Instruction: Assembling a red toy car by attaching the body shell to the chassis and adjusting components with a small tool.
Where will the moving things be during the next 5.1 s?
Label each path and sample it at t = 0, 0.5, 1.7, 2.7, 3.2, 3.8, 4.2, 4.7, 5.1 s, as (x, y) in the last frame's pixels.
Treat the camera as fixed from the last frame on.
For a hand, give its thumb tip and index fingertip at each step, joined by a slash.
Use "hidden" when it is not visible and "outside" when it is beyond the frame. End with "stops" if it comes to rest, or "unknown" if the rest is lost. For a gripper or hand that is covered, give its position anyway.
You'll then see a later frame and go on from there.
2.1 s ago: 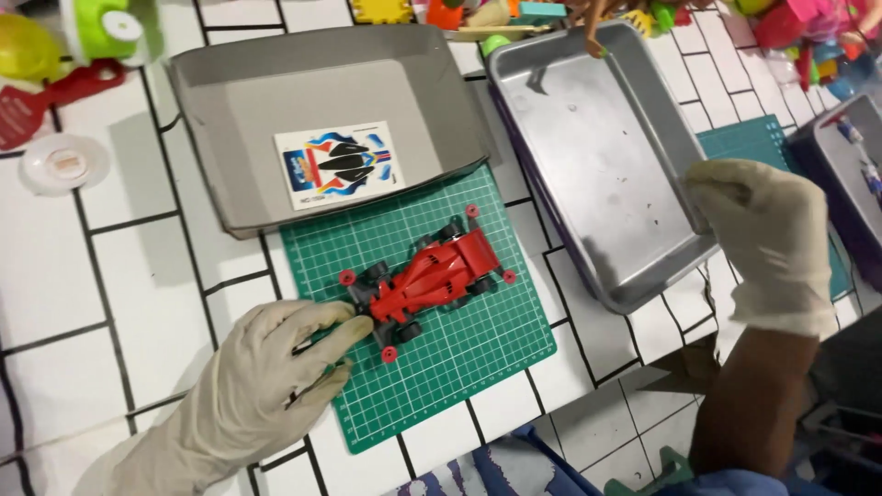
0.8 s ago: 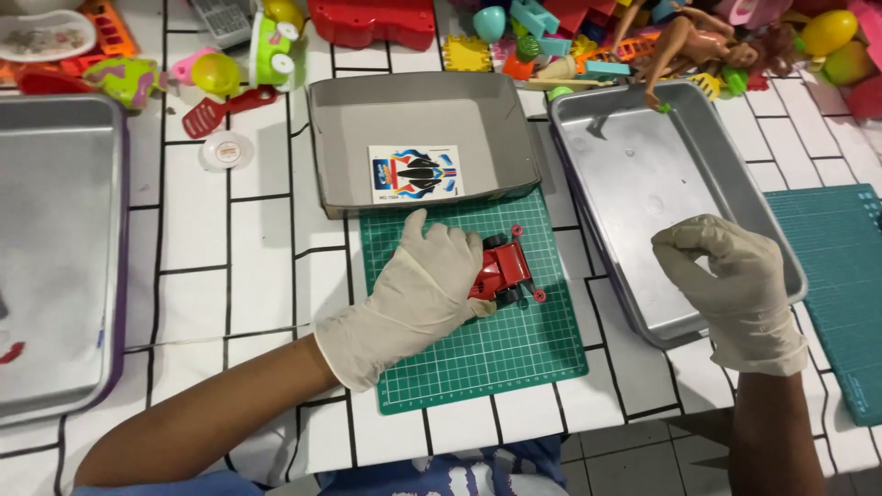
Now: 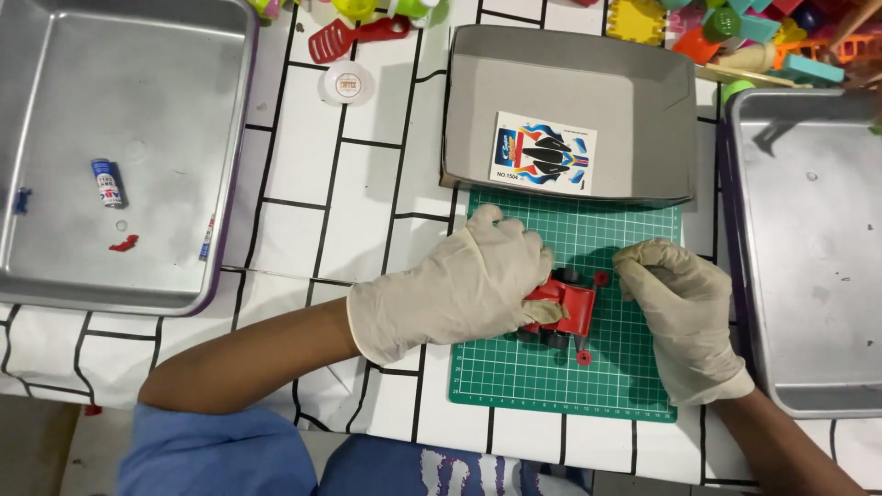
left hand: (548, 316)/(519, 274) (556, 325)/(534, 257) stops

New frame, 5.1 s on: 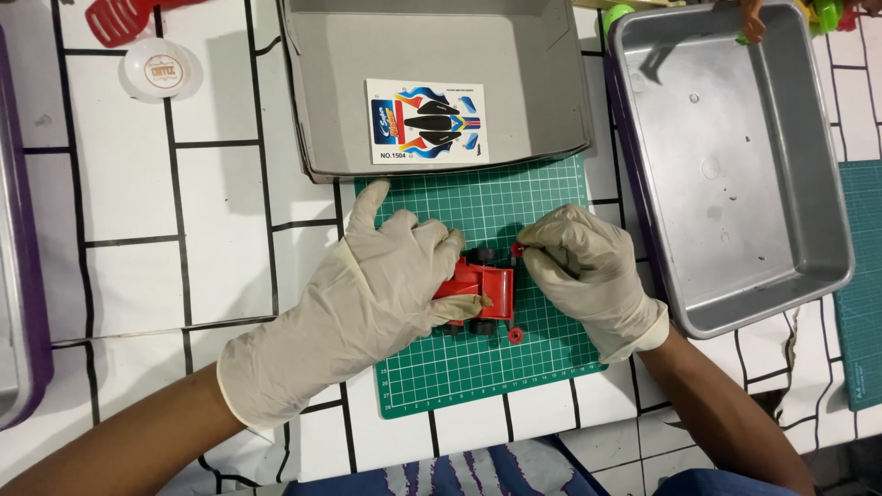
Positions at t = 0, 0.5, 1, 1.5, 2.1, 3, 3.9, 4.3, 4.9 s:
red toy race car: (455, 289) (454, 290) (455, 289) (448, 284) (438, 280) (446, 285) stops
left hand: (483, 312)/(445, 240) (482, 309)/(447, 238) (484, 312)/(444, 238) (470, 304)/(448, 238) (470, 295)/(428, 244) (472, 303)/(422, 252) stops
right hand: (533, 243)/(531, 247) (525, 241)/(530, 252) (527, 239)/(525, 250) (706, 234)/(719, 213) (741, 206)/(736, 198) (527, 319)/(532, 326) (519, 325)/(521, 328) (514, 327)/(524, 330) (510, 325)/(518, 327)

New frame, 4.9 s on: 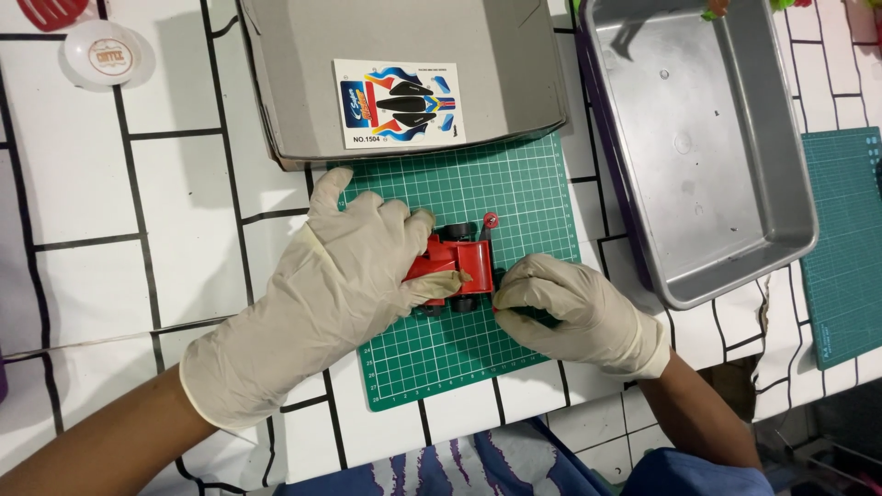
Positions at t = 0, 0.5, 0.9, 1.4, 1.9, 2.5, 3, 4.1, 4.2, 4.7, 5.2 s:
red toy race car: (434, 270) (433, 269) (429, 268) (429, 265) (464, 300) (480, 300) (463, 284) stops
left hand: (461, 286)/(404, 236) (458, 285)/(405, 235) (457, 282)/(406, 235) (450, 344)/(415, 208) (439, 272)/(471, 273) (477, 293)/(493, 273) (459, 302)/(464, 298) (449, 308)/(466, 302) stops
right hand: (497, 307)/(505, 308) (502, 304)/(508, 310) (707, 236)/(705, 233) (749, 232)/(741, 221) (711, 220)/(722, 223) (496, 187)/(497, 186) (480, 200)/(485, 201) stops

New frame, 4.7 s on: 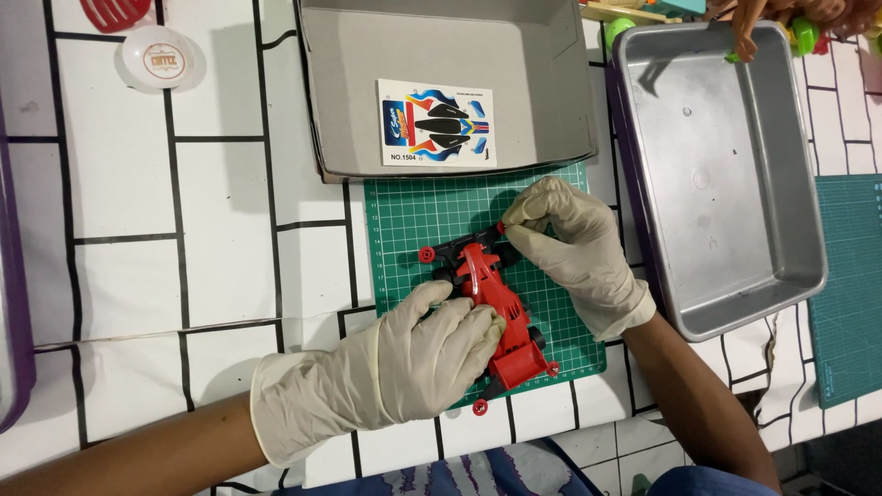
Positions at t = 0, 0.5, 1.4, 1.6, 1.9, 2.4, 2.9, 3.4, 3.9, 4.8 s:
left hand: (476, 329)/(495, 323) (478, 332)/(494, 326) (477, 330)/(493, 324) (477, 329)/(494, 325) (476, 327)/(493, 323) (477, 324)/(495, 326) (490, 348)/(491, 337) (494, 376)/(486, 348) (488, 364)/(480, 358) (473, 348)/(470, 350)
right hand: (510, 231)/(522, 232) (511, 225)/(518, 233) (507, 224)/(521, 231) (508, 224)/(520, 231) (510, 223)/(518, 232) (591, 253)/(598, 239) (741, 166)/(735, 152) (752, 147)/(745, 156) (493, 254)/(494, 250) (435, 262)/(415, 206)

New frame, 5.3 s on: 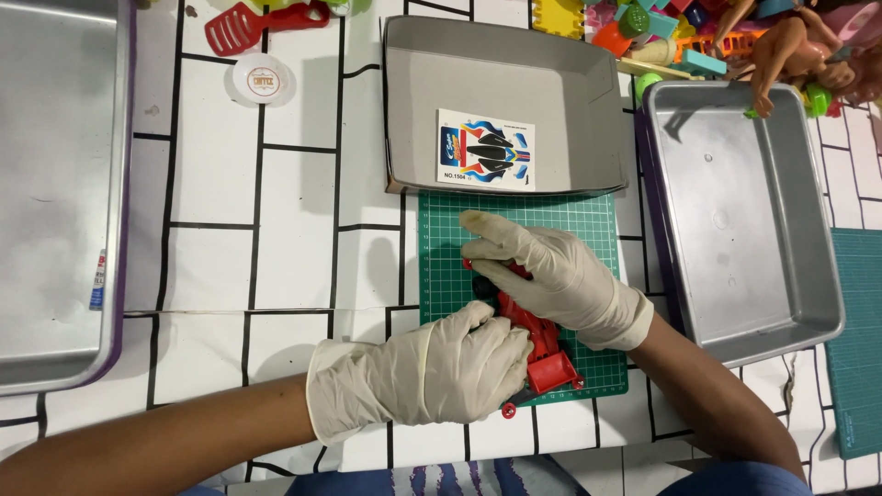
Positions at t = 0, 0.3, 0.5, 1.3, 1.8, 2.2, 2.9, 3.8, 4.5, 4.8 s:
left hand: (511, 346)/(509, 350) (509, 345)/(508, 350) (509, 345)/(509, 350) (507, 345)/(510, 348) (513, 350)/(511, 349) (516, 351)/(505, 352) (516, 356)/(507, 353) (511, 361)/(506, 359) (546, 375)/(518, 368) (531, 364)/(489, 343)
right hand: (479, 264)/(472, 216) (479, 267)/(472, 221) (478, 267)/(470, 223) (479, 261)/(458, 239) (480, 264)/(442, 243) (479, 260)/(445, 237) (478, 258)/(440, 244) (476, 257)/(454, 244) (596, 249)/(602, 220) (610, 249)/(613, 224)

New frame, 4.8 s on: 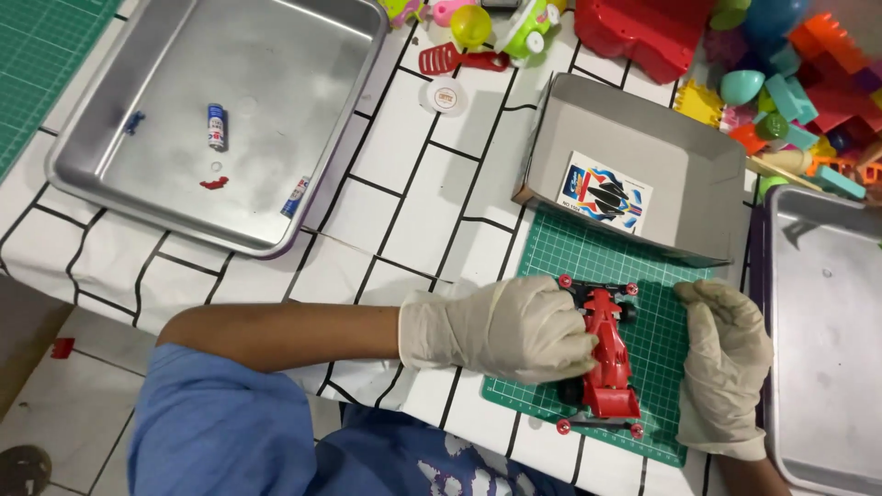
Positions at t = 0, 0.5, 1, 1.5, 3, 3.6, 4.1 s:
red toy race car: (602, 351) (598, 354) (598, 354) (598, 354) (598, 354) (594, 353) (562, 329)
gray cardboard box: (634, 168) (634, 168) (634, 168) (634, 168) (634, 168) (634, 168) (607, 181)
blue and white battery: (216, 127) (216, 127) (216, 127) (205, 121) (238, 142) stops
blue and white battery: (295, 197) (295, 197) (320, 146) (306, 103) stops
small dark plastic part: (134, 123) (134, 123) (134, 123) hidden (200, 143) (544, 186) (494, 213)
left hand: (599, 366)/(560, 345) (220, 175)/(216, 173) (295, 164)/(306, 152) (215, 156)/(196, 141) (226, 141)/(229, 127) (572, 220)/(629, 175) (529, 209)/(534, 175)
right hand: (696, 308)/(705, 287) (681, 317)/(695, 299) (677, 323)/(692, 303) (671, 322)/(677, 305) (665, 318)/(663, 310) (620, 382)/(646, 327) (555, 364)/(593, 298)

